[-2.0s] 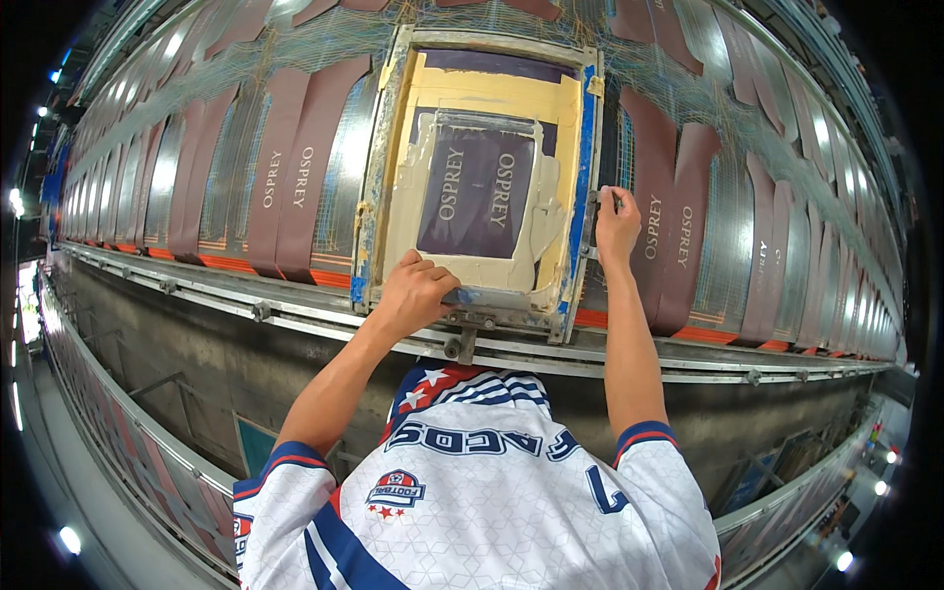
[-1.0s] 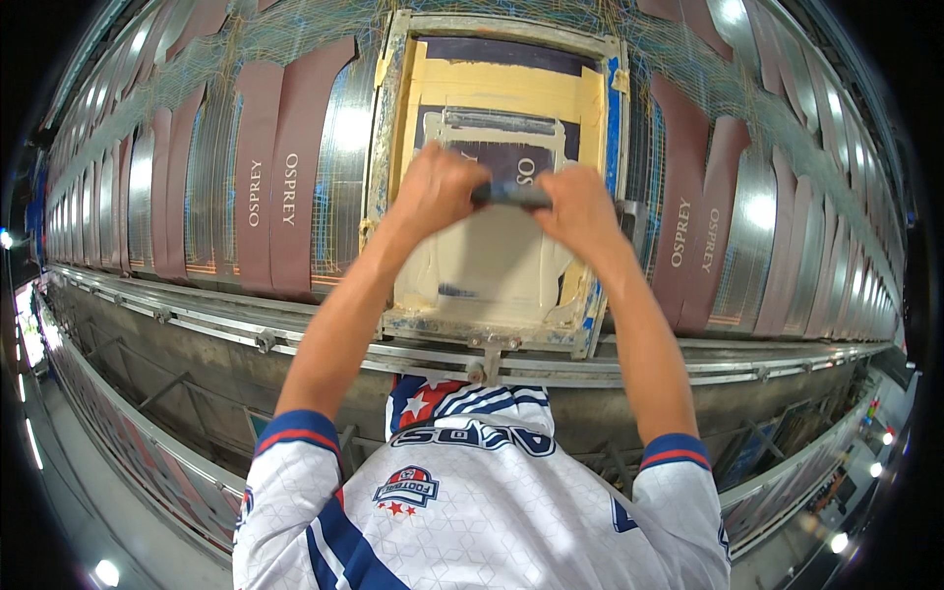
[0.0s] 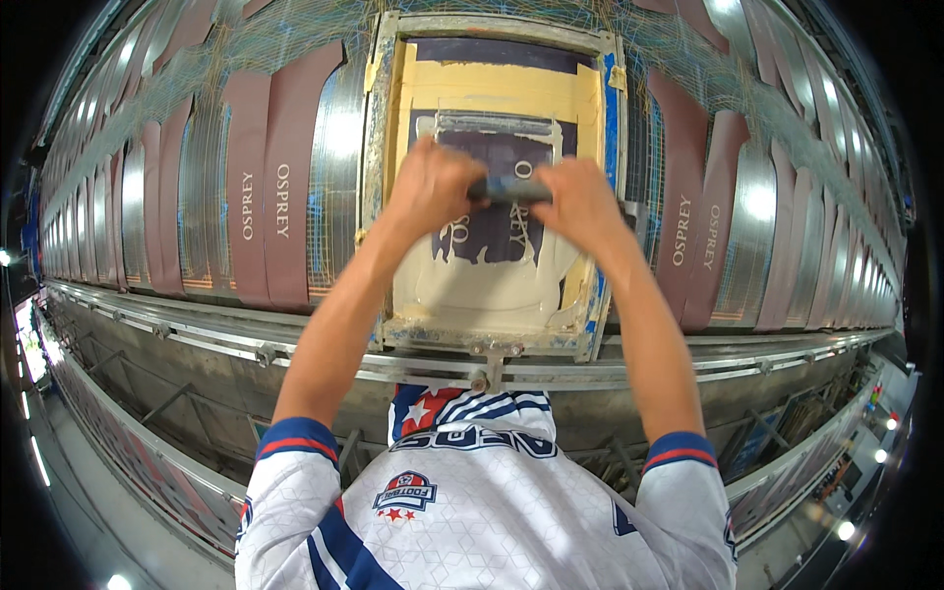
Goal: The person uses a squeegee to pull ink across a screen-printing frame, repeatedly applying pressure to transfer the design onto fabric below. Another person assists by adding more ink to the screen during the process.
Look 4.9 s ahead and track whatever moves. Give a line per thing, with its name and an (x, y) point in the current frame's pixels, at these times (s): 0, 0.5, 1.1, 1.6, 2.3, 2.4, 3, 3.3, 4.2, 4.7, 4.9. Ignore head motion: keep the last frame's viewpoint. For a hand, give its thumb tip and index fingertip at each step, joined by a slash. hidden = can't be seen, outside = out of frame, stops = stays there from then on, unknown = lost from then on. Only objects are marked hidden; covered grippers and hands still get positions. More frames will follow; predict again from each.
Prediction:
metal screen-printing frame with yellow and blue tape: (493, 180) (493, 180) (493, 180) (490, 183) (308, 173) (292, 168) (317, 170) (296, 178) stops
grey-handled squeegee: (509, 190) (508, 212) (512, 132) (501, 288) (293, 273) (280, 272) (289, 254) (285, 126) (290, 154) (293, 207) (290, 277)
left hand: (479, 200)/(473, 187) (479, 220)/(476, 205) (487, 153)/(478, 133) (468, 296)/(474, 270) (282, 283)/(275, 271) (265, 287)/(256, 275) (274, 267)/(262, 252) (267, 146)/(262, 126) (275, 176)/(265, 162) (275, 221)/(267, 211) (272, 281)/(265, 273)
right hand: (533, 211)/(539, 191) (537, 229)/(541, 211) (535, 158)/(546, 139) (626, 192)/(638, 192) (432, 157)/(441, 163) (403, 157)/(412, 165) (421, 165)/(439, 165) (289, 136)/(307, 113) (312, 170)/(313, 153) (319, 222)/(313, 206) (317, 286)/(305, 270)

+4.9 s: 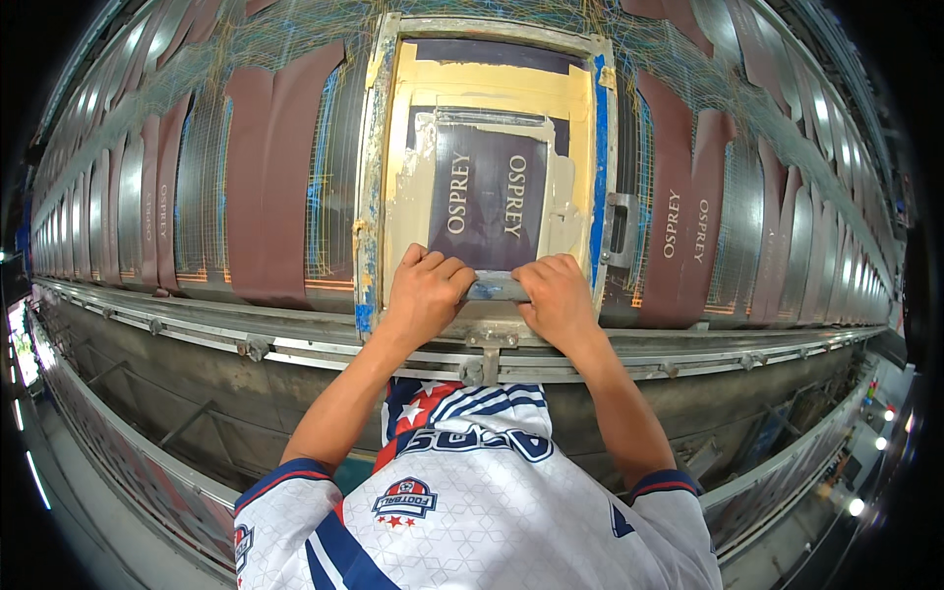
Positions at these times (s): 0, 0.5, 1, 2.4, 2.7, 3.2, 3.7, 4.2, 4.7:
metal screen-printing frame with yellow and blue tape: (488, 177) (488, 177) (488, 177) (488, 177) (482, 183) (488, 165) (474, 157) (475, 137) (480, 135)
grey-handled squeegee: (496, 286) (506, 125) (507, 198) (501, 204) (497, 307) (466, 323) (403, 352) (387, 361) (390, 360)
left hand: (464, 290)/(465, 280) (486, 145)/(474, 124) (478, 212)/(472, 195) (473, 214)/(464, 196) (465, 322)/(466, 301) (418, 326)/(448, 306) (386, 359)/(391, 327) (375, 357)/(378, 331) (377, 355)/(380, 330)
right hand: (523, 297)/(519, 279) (533, 147)/(538, 130) (532, 216)/(536, 200) (632, 178)/(636, 188) (612, 185)/(611, 194) (617, 186)/(615, 188) (587, 200)/(587, 191) (593, 205)/(590, 192) (594, 209)/(593, 192)

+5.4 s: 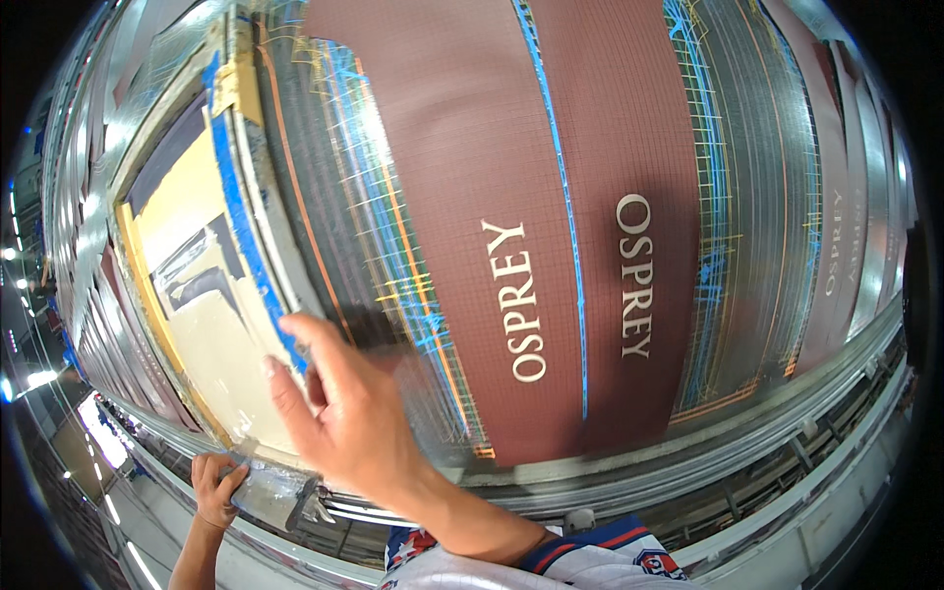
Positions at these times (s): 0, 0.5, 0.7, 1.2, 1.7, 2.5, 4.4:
metal screen-printing frame with yellow and blue tape: (214, 288) (256, 313) (266, 294) (242, 311) (242, 311) (242, 311) (267, 302)
grey-handled squeegee: (268, 493) (250, 465) (297, 436) (247, 396) (190, 267) (193, 269) (279, 427)
left hand: (248, 488)/(244, 470) (222, 451)/(233, 446) (269, 414)/(295, 423) (230, 392)/(215, 384) (189, 293)/(177, 280) (193, 297)/(180, 288) (274, 424)/(252, 417)
right hand: (276, 366)/(294, 322) (318, 302)/(352, 266) (333, 279)/(367, 246) (209, 366)/(215, 310) (215, 275)/(212, 251) (222, 282)/(216, 266) (342, 290)/(387, 241)

